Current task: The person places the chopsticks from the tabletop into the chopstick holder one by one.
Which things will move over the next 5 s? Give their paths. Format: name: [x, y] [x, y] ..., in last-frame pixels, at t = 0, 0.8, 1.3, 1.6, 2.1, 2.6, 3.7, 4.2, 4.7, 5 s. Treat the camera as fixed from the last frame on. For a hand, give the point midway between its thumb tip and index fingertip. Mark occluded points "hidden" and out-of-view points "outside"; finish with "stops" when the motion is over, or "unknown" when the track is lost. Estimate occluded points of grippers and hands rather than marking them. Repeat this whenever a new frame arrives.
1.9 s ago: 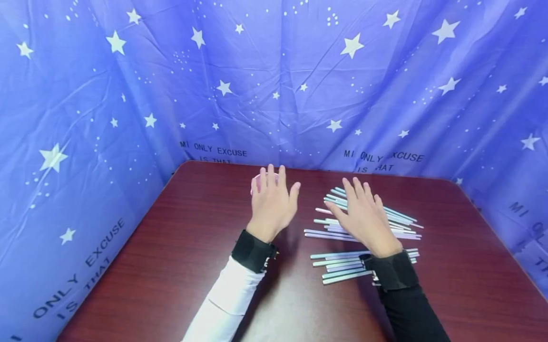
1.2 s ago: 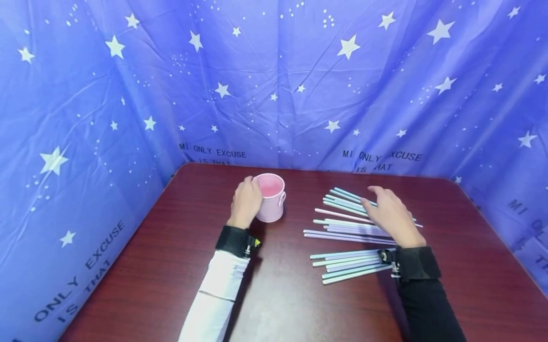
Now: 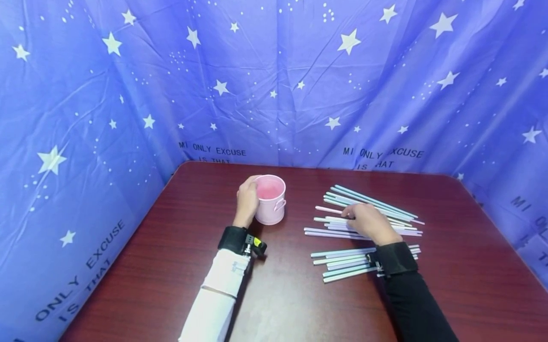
cream chopstick: [349, 221] [349, 219] [354, 193] [333, 176] [301, 191] [293, 196] stops
pink chopstick: [342, 213] [342, 213] [342, 213] [342, 213] [342, 213] [342, 213] [342, 213] [346, 219] [346, 224] [340, 210]
right hand: [349, 221] [351, 219] [357, 182] [354, 172] [319, 184] [315, 188] [342, 214] [348, 220] [348, 225] [345, 210]

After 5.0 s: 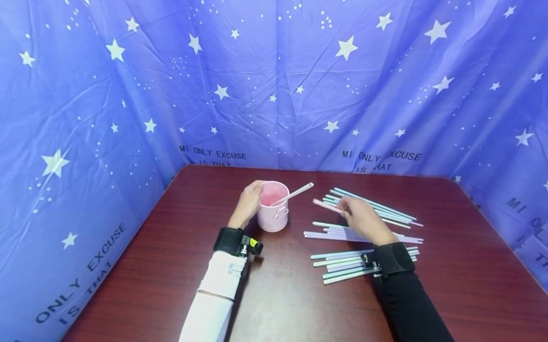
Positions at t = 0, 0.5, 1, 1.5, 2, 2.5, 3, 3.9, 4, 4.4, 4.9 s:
pink chopstick: [339, 211] [343, 189] [330, 181] [317, 186] [293, 193] stops
lavender chopstick: [348, 237] [348, 237] [348, 237] [348, 237] [348, 237] [348, 237] [348, 237] [322, 225] [322, 222] [337, 206] [344, 199]
right hand: [344, 211] [348, 185] [338, 180] [328, 180] [325, 183] [325, 203] [318, 233] [320, 227] [320, 223] [332, 204] [357, 181]

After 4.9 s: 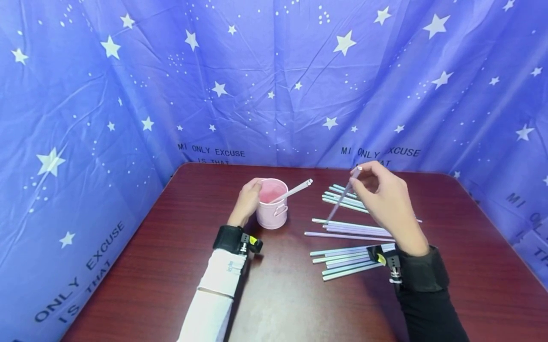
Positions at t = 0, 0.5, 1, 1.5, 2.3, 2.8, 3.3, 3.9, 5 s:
lavender chopstick: [342, 196] [331, 169] [299, 188] [290, 193] stops
lavender chopstick: [348, 237] [348, 237] [348, 237] [348, 237] [348, 237] [315, 235] [317, 224] [330, 201] [315, 181]
right hand: [356, 178] [362, 166] [322, 180] [331, 178] [319, 228] [318, 236] [316, 224] [329, 199] [347, 171]

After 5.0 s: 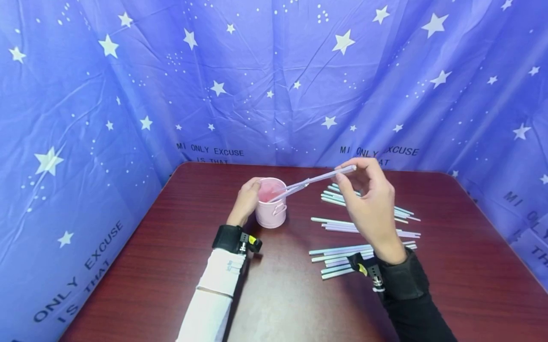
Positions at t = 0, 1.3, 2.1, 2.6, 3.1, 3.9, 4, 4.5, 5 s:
lavender chopstick: [313, 181] [291, 190] hidden hidden hidden hidden hidden hidden hidden
pale green chopstick: [350, 224] [350, 224] [327, 222] [329, 224] [326, 200] [326, 173] [320, 173] [297, 186] [290, 191]
right hand: [345, 170] [329, 203] [337, 228] [334, 226] [331, 203] [343, 173] [338, 173] [315, 181] [329, 181]

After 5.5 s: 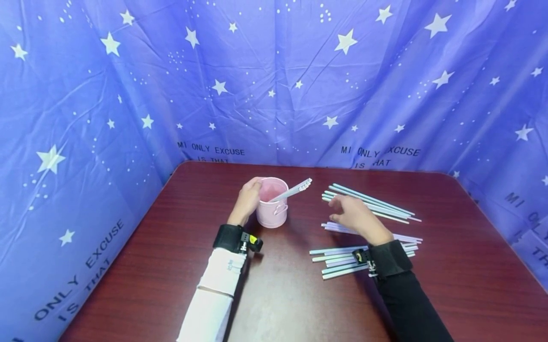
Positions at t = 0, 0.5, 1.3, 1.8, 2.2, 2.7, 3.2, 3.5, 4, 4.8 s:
lavender chopstick: [342, 225] [338, 224] [337, 224] [334, 209] [336, 191] [331, 185] [310, 182] [291, 189] [291, 189] hidden
lavender chopstick: [348, 229] [348, 229] [348, 229] [348, 229] [348, 229] [348, 229] [348, 229] [348, 229] [348, 229] [333, 227]
right hand: [334, 213] [344, 228] [343, 227] [338, 209] [338, 188] [349, 171] [339, 173] [329, 177] [332, 191] [337, 232]

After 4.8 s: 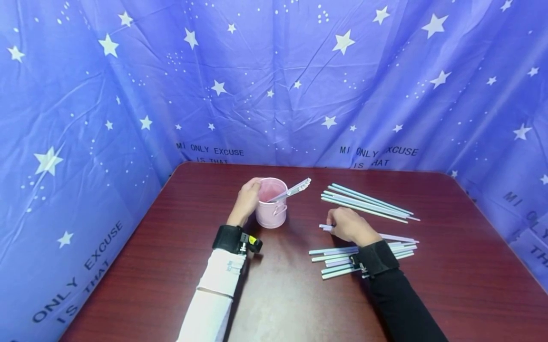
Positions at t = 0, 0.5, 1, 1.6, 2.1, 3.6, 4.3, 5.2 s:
lavender chopstick: [331, 227] [331, 221] [328, 203] [333, 200] [316, 175] [292, 190] hidden hidden
lavender chopstick: [330, 230] [330, 230] [330, 230] [330, 230] [330, 230] [330, 230] [333, 230] [327, 209]
right hand: [336, 231] [331, 223] [330, 203] [345, 179] [341, 173] [331, 222] [339, 233] [330, 207]

